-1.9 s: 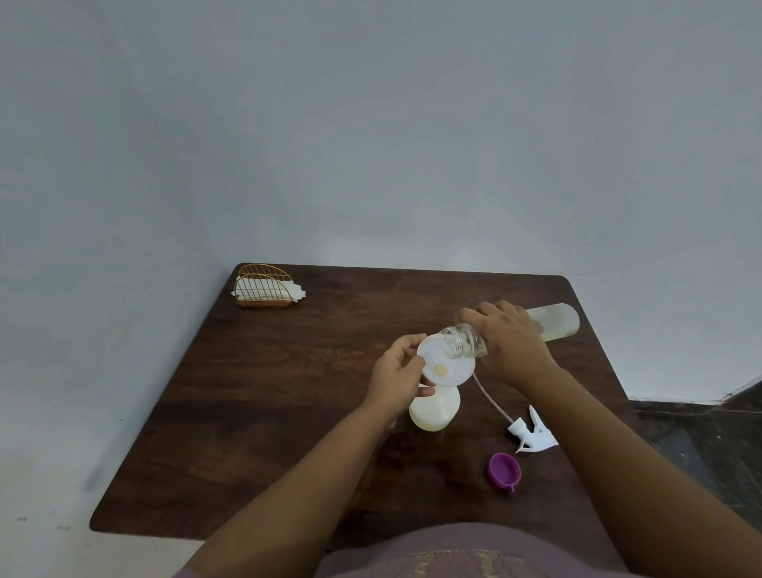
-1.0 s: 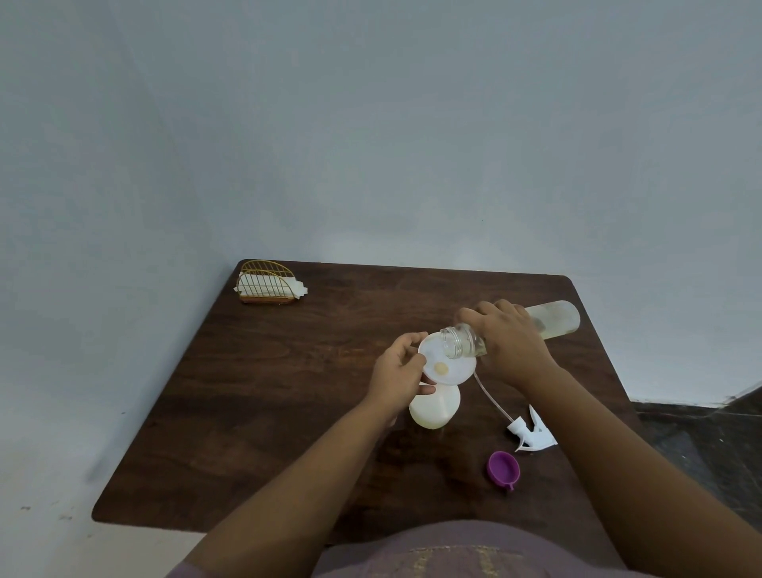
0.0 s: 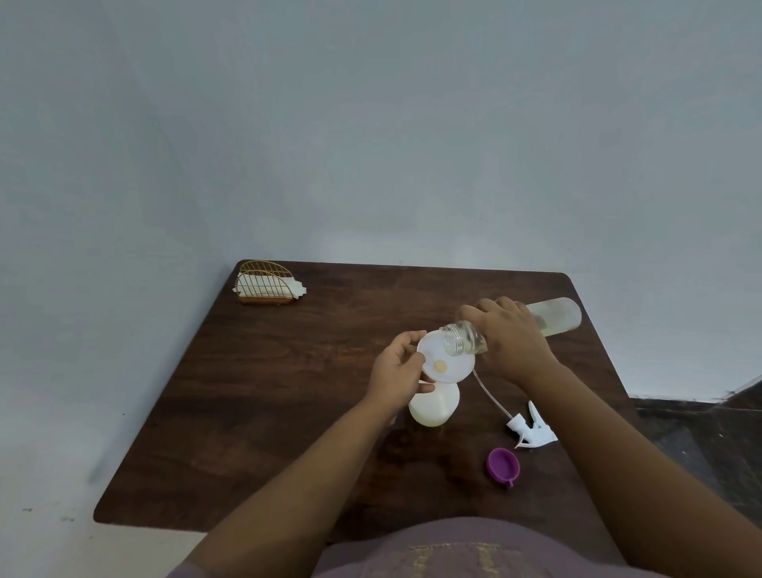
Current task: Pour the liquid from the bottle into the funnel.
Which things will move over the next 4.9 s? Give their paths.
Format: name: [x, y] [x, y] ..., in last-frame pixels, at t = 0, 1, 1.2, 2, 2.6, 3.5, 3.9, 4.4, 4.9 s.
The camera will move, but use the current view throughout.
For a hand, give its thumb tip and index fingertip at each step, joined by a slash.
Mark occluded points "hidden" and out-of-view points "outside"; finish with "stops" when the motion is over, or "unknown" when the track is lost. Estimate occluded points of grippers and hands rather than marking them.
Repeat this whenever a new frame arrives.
clear bottle of pale yellow liquid: [513, 325] [513, 326] [514, 326] [516, 326] [517, 326] [511, 337] [509, 347] [519, 360] [515, 372]
right hand: [479, 343]/[463, 323] [479, 345]/[462, 324] [479, 347]/[462, 325] [478, 347]/[464, 324] [483, 345]/[464, 323] [474, 348]/[468, 325] [491, 354]/[492, 308] [500, 364]/[507, 327] [494, 376]/[502, 334]

